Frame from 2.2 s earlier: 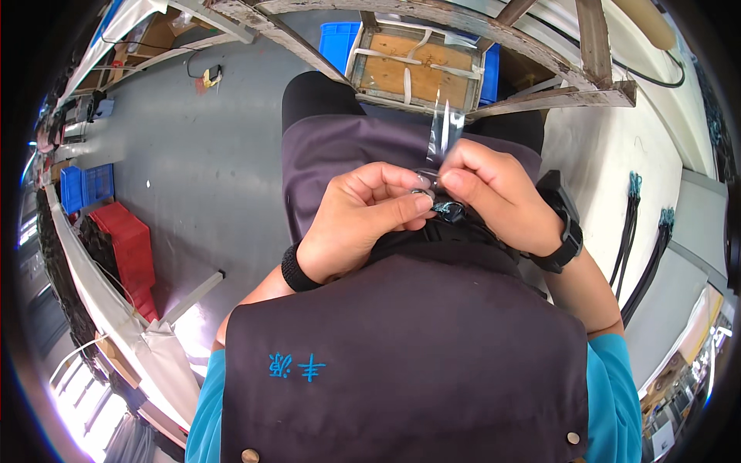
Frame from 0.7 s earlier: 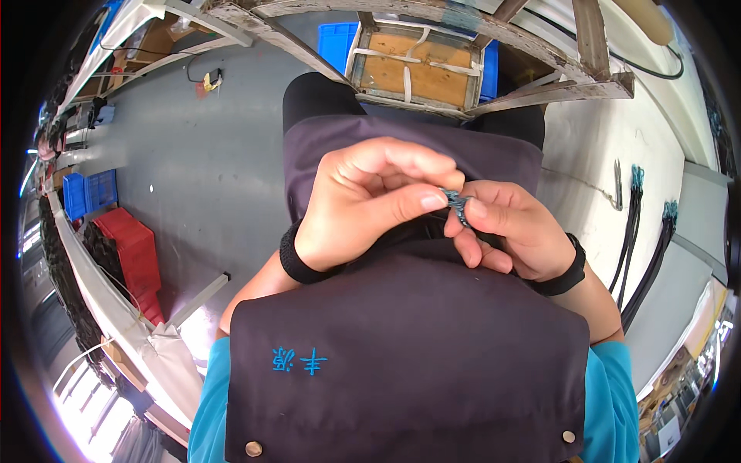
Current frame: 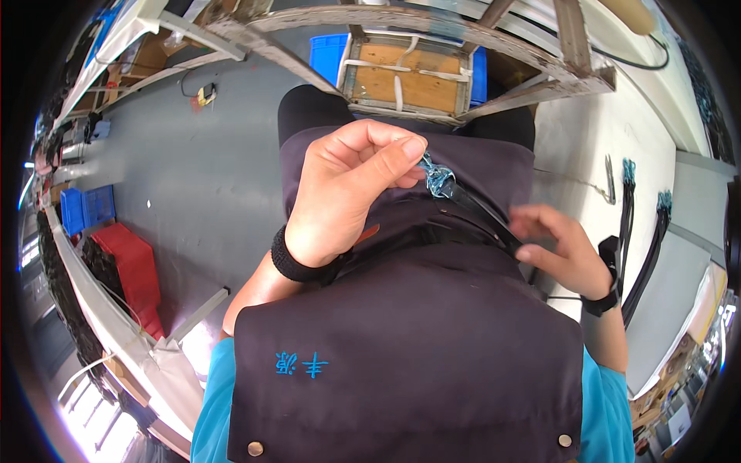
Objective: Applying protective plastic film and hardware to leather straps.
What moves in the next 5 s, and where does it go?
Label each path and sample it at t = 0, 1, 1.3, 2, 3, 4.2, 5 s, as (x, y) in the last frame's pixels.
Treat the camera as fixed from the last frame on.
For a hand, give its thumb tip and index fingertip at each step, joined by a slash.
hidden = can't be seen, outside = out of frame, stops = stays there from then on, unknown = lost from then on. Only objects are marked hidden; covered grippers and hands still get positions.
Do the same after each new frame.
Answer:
black leather strap with snap hook: (477, 210) (711, 344) (659, 222) (627, 252) hidden hidden hidden
left hand: (409, 146)/(414, 142) (409, 130)/(423, 124) (389, 141)/(401, 136) (400, 149)/(411, 143) (387, 133)/(394, 132) (447, 130)/(466, 128) unknown

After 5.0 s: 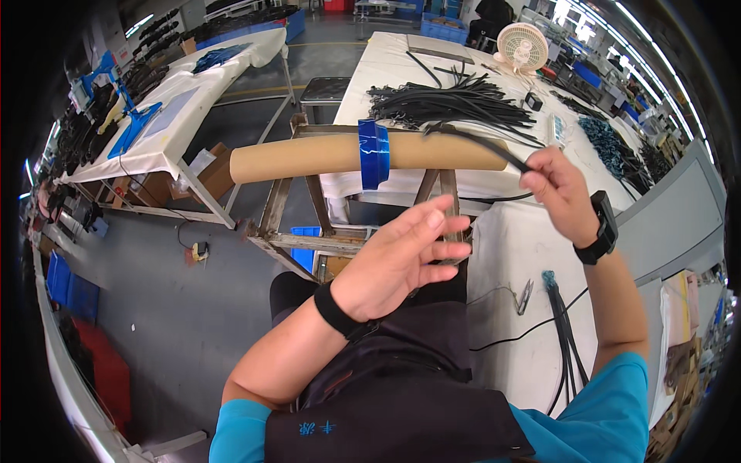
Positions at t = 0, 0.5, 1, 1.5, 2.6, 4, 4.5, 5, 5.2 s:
black leather strap with snap hook: (509, 156) (409, 188) (180, 455) (401, 342) (382, 344) (425, 321) (419, 321) (421, 317) (421, 314)
clear blue-tinted plastic film strip: hidden hidden hidden hidden hidden (374, 291) (374, 286) (385, 295) (383, 302)
left hand: (432, 210)/(453, 208) (272, 207)/(310, 189) (137, 408)/(148, 422) (413, 340)/(423, 347) (354, 341)/(354, 339) (359, 289)/(362, 285) (364, 313)/(368, 301) (374, 303)/(373, 300) (368, 318)/(371, 312)
right hand: (527, 179)/(529, 173) (530, 168)/(531, 165) (530, 166)/(530, 143) (438, 303)/(432, 274) (374, 357)/(371, 329) (416, 328)/(416, 312) (411, 328)/(411, 311) (415, 327)/(415, 310) (418, 323)/(416, 307)

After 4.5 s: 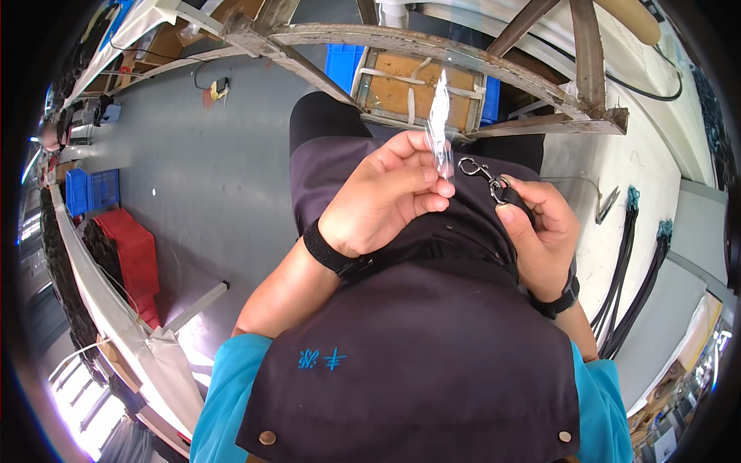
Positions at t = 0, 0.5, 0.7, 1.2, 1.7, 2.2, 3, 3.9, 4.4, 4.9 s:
black leather strap with snap hook: (514, 201) (518, 197) (518, 192) (486, 179) (459, 159) (458, 192) (445, 208) (452, 200) (457, 198) (461, 198)
clear blue-tinted plastic film strip: (440, 122) (450, 140) (446, 150) (438, 161) (444, 155) (450, 150) (439, 162) (433, 162) (434, 159) (441, 152)
left hand: (432, 167)/(441, 148) (451, 154)/(449, 148) (438, 177)/(443, 166) (414, 189)/(443, 185) (420, 202)/(418, 160) (425, 200)/(425, 173) (419, 205)/(415, 167) (410, 207)/(418, 200) (414, 206)/(420, 203) (402, 217)/(394, 190)
right hand: (499, 209)/(505, 182) (505, 209)/(511, 182) (510, 204)/(513, 177) (491, 192)/(479, 161) (461, 173)/(448, 147) (458, 208)/(446, 176) (440, 225)/(433, 194) (442, 211)/(442, 180) (444, 206)/(444, 177) (448, 207)/(447, 187)

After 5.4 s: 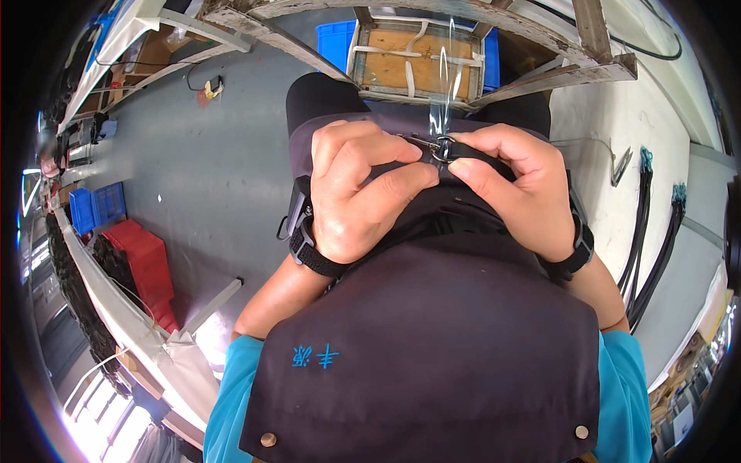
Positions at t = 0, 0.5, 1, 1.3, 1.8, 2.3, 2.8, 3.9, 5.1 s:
black leather strap with snap hook: (472, 155) (476, 156) (471, 161) (472, 167) (481, 159) (470, 154) (487, 165) (480, 155) (469, 156)
left hand: (412, 179)/(425, 172) (412, 190)/(424, 183) (435, 159)/(426, 144) (440, 148)/(424, 136) (443, 118)/(446, 118) (439, 145)/(443, 132) (438, 131)/(445, 130) (437, 130)/(442, 130) (433, 101)/(442, 105)
right hand: (462, 165)/(455, 145) (466, 169)/(465, 142) (463, 177)/(459, 145) (446, 178)/(456, 144) (457, 170)/(469, 154) (467, 153)/(468, 142) (470, 179)/(474, 146) (460, 166)/(468, 134) (475, 161)/(488, 157)

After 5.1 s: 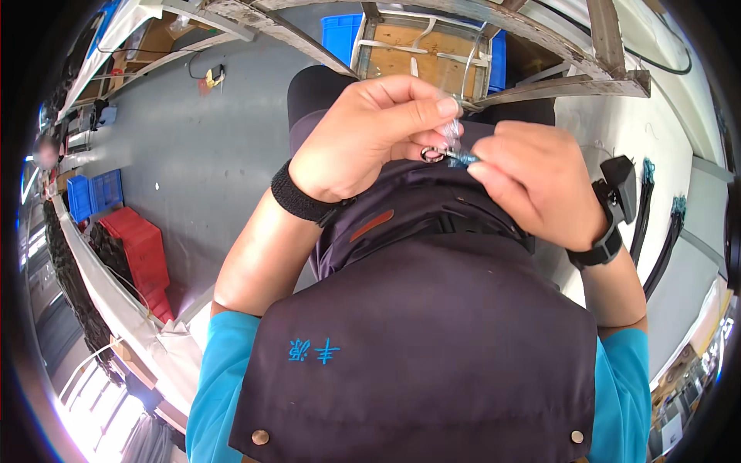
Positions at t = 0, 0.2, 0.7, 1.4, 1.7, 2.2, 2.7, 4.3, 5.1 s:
black leather strap with snap hook: (475, 163) (472, 170) (483, 175) (494, 156) (490, 152) (475, 146) (486, 158) (494, 162) (505, 182)
clear blue-tinted plastic film strip: (454, 122) (454, 117) (454, 123) (448, 109) (452, 107) (439, 103) (452, 116) (450, 107) (419, 96)
left hand: (441, 105)/(450, 109) (447, 117)/(453, 117) (444, 178)/(453, 133) (426, 97)/(447, 109) (435, 112)/(442, 104) (430, 139)/(427, 131) (431, 108)/(451, 123) (442, 121)/(451, 128) (409, 102)/(426, 109)
right hand: (481, 169)/(494, 165) (481, 181)/(502, 177) (476, 150)/(478, 182) (476, 162)/(476, 139) (479, 159)/(481, 153) (474, 149)/(477, 133) (475, 162)/(479, 140) (504, 169)/(481, 143) (489, 201)/(503, 161)

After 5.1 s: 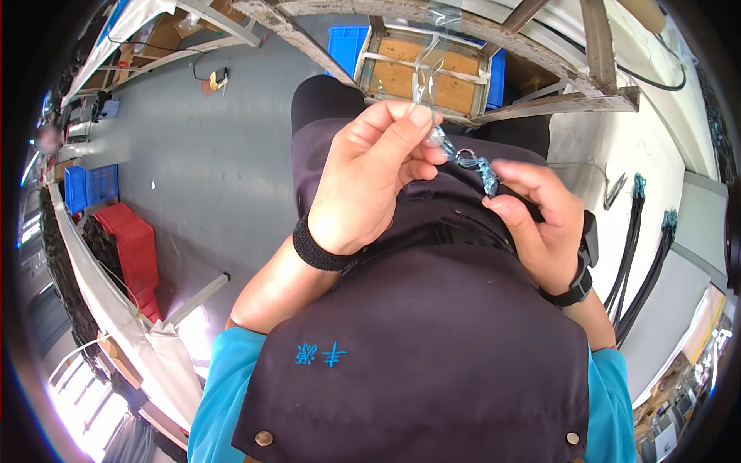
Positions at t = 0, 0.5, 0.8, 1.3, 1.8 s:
black leather strap with snap hook: (502, 191) (521, 190) (538, 200) (504, 180) (521, 185)
clear blue-tinted plastic film strip: (426, 106) (428, 109) (427, 110) (438, 127) (436, 117)
left hand: (417, 111)/(432, 119) (409, 108)/(423, 113) (405, 116)/(423, 120) (419, 130)/(430, 139) (465, 186)/(472, 149)
right hand: (487, 209)/(501, 171) (502, 197)/(511, 191) (513, 207)/(530, 204) (499, 193)/(500, 187) (517, 191)/(525, 185)

